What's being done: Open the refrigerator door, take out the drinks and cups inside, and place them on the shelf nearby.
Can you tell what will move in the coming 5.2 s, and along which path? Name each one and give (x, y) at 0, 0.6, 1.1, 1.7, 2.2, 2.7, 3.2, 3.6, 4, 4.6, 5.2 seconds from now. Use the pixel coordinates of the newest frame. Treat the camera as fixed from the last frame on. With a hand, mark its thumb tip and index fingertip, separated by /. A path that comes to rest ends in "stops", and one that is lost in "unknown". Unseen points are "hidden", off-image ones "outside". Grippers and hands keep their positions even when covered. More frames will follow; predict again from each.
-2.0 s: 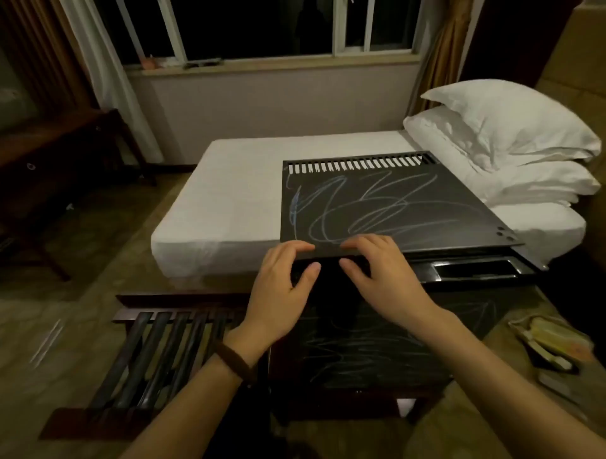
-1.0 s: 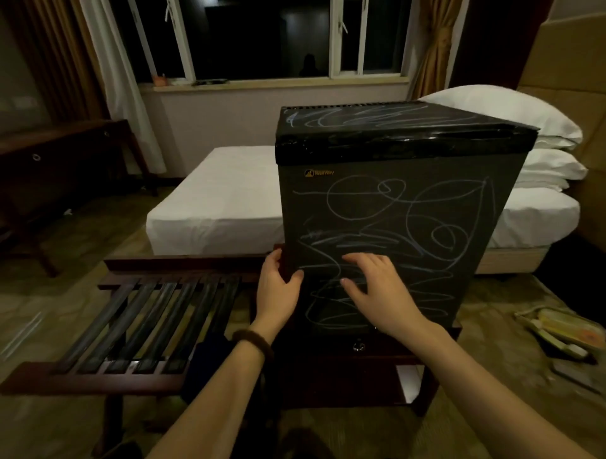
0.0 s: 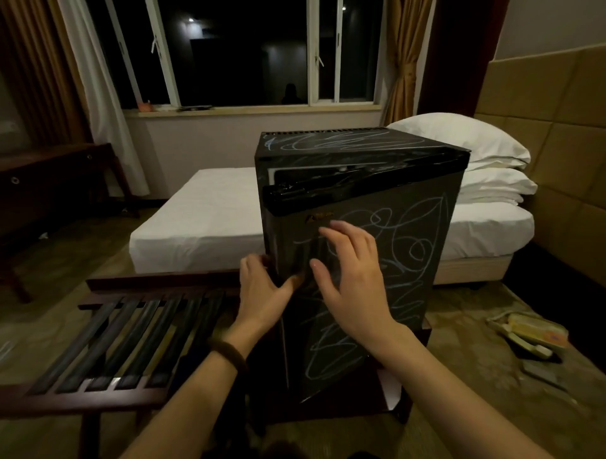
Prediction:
black mini fridge door: (365, 265) (437, 364) (556, 342) (572, 303) (587, 300) (448, 298) stops
small water bottle with dark green label: hidden (307, 264) (307, 264) (307, 264) (307, 264) (307, 264) (306, 259) (307, 262) (306, 272) (219, 283) (124, 311)
water bottle with white and red label: hidden (341, 271) (341, 271) (341, 271) (341, 271) (341, 271) (332, 268) (333, 269) (338, 271) (273, 278) (166, 305)
left hand: (302, 270)/(274, 257) (459, 314)/(446, 331) outside (449, 312)/(450, 293) (385, 289)/(386, 273) (349, 285)/(337, 258) (316, 266)/(297, 250) (324, 271)/(299, 254) (323, 282)/(301, 260) (245, 293)/(206, 275) (141, 307)/(113, 294)
right hand: (313, 256)/(320, 225) (467, 269)/(458, 258) outside (590, 343)/(602, 314) (562, 331)/(588, 321) (378, 282)/(387, 253) (327, 276)/(343, 255) (321, 278)/(337, 268) (322, 282)/(339, 265) (253, 298)/(277, 272) (149, 313)/(168, 298)

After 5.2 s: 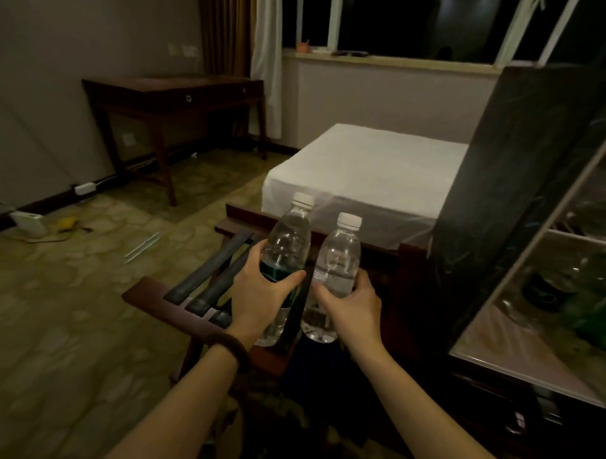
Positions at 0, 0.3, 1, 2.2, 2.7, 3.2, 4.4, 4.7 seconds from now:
small water bottle with dark green label: (282, 265) (273, 268) (294, 285) (281, 296) stops
water bottle with white and red label: (332, 277) (310, 285) (316, 299) (318, 305) stops
slim clear bottle with white cap: (510, 259) (510, 259) (510, 259) (510, 259) (510, 259) (506, 266) (511, 305) (325, 259)
large water bottle with dark green label: (547, 289) (547, 289) (547, 289) (547, 289) (547, 289) (541, 280) (576, 315) (374, 277)
left hand: (304, 269)/(275, 239) (290, 268)/(271, 250) (305, 288)/(286, 275) (517, 311)/(519, 304) (566, 283)/(525, 255) (525, 274)/(497, 251) (550, 332)/(507, 269) (342, 269)/(312, 233)
right hand: (312, 281)/(333, 268) (298, 278)/(317, 276) (301, 292)/(331, 289) (513, 315)/(514, 301) (572, 308)/(598, 294) (525, 283)/(565, 287) (523, 327)/(579, 313) (348, 279)/(375, 268)

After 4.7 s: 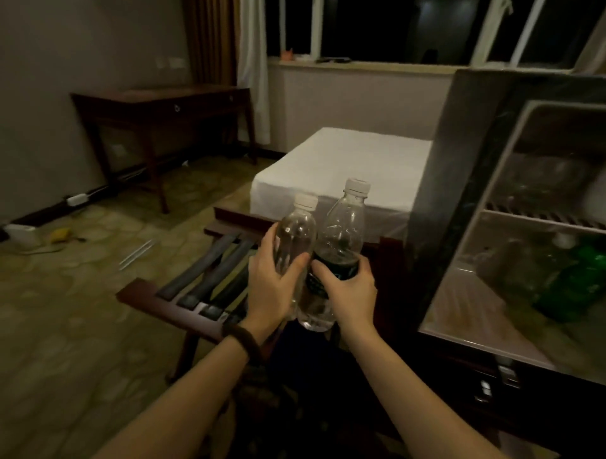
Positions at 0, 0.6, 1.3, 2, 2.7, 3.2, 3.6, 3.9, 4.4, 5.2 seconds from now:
slim clear bottle with white cap: (294, 244) (255, 255) (251, 274) stops
large water bottle with dark green label: (335, 257) (286, 278) (283, 279) (289, 274) stops
small clear bottle with white cap: (547, 265) (547, 265) (547, 265) (547, 265) (547, 265) (546, 261) (544, 283) (550, 284) (423, 261) (189, 236)
green soda bottle with yellow cap: (575, 284) (575, 284) (575, 284) (575, 284) (575, 284) (579, 274) (579, 298) (592, 296) (481, 254) (218, 257)
left hand: (307, 252)/(282, 222) (265, 255)/(252, 243) (255, 276)/(248, 272) (317, 235)/(315, 227) (558, 301)/(534, 259) (564, 266)/(547, 248) (555, 293)/(543, 256) (565, 299)/(560, 257) (458, 268)/(421, 230) (198, 238)/(181, 218)
right hand: (312, 260)/(337, 250) (277, 250)/(303, 264) (280, 263)/(308, 256) (324, 249)/(325, 244) (571, 291)/(598, 281) (556, 274)/(591, 275) (559, 305)/(605, 297) (558, 302)/outside (439, 282)/(498, 255) (198, 243)/(221, 246)

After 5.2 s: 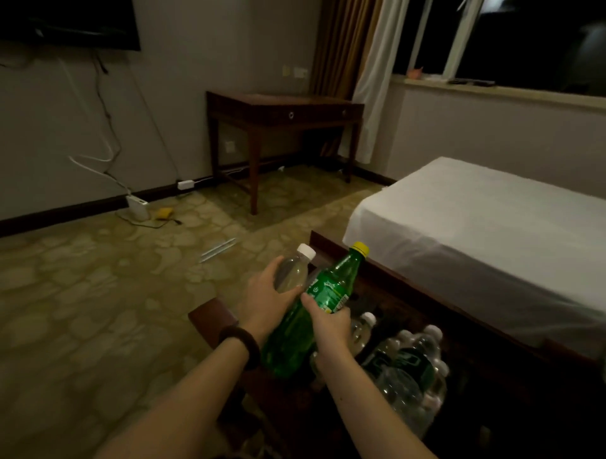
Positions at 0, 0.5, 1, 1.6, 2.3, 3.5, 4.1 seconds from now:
small clear bottle with white cap: (290, 277) (303, 294) (295, 304) (286, 310) stops
green soda bottle with yellow cap: (315, 310) (316, 319) (311, 323) (305, 327) stops
left hand: (301, 286)/(286, 252) (307, 301)/(295, 277) (307, 313)/(297, 296) (412, 302)/(402, 288) unknown
right hand: (302, 294)/(325, 301) (301, 305)/(308, 316) (316, 326)/(316, 311) (428, 322)/(422, 302) unknown

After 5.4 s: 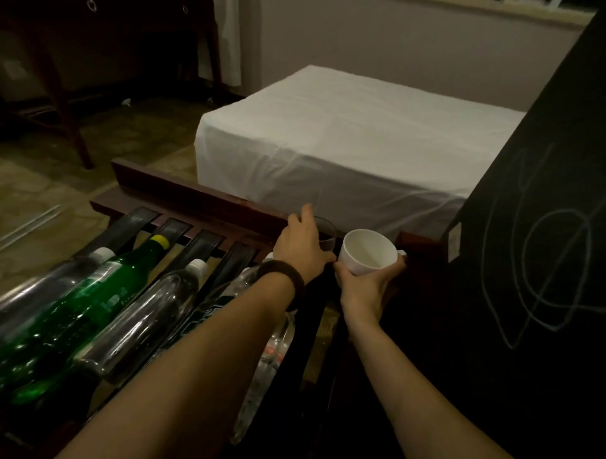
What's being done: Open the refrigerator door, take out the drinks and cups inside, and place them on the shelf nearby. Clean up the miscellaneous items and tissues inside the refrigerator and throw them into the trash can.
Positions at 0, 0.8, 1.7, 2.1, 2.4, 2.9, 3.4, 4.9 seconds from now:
clear drinking glass: (320, 237) (315, 256) stops
left hand: (335, 252)/(309, 202) (363, 254)/(353, 198) outside outside outside outside unknown
right hand: (331, 261)/(396, 250) (386, 255)/(448, 202) outside outside outside outside unknown

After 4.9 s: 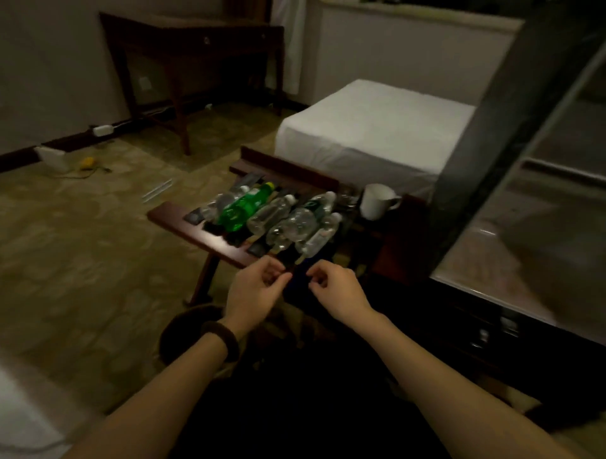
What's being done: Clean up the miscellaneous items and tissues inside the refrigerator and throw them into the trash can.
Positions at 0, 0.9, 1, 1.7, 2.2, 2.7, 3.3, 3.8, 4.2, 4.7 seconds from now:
small crumpled stained tissue: hidden hidden hidden outside outside (371, 262) (167, 318) hidden hidden hidden
crumpled white tissue: hidden hidden hidden hidden outside (427, 286) (208, 302) hidden hidden hidden
left hand: (290, 277)/(286, 275) outside outside outside outside (367, 255)/(373, 258) (161, 310)/(163, 309) (181, 307)/(181, 301) (222, 274)/(225, 274) (470, 256)/(480, 262)
right hand: (309, 280)/(305, 273) outside outside outside outside (442, 284)/(432, 278) (215, 293)/(209, 290) (208, 320)/(208, 306) (243, 283)/(239, 275) (488, 278)/(487, 257)

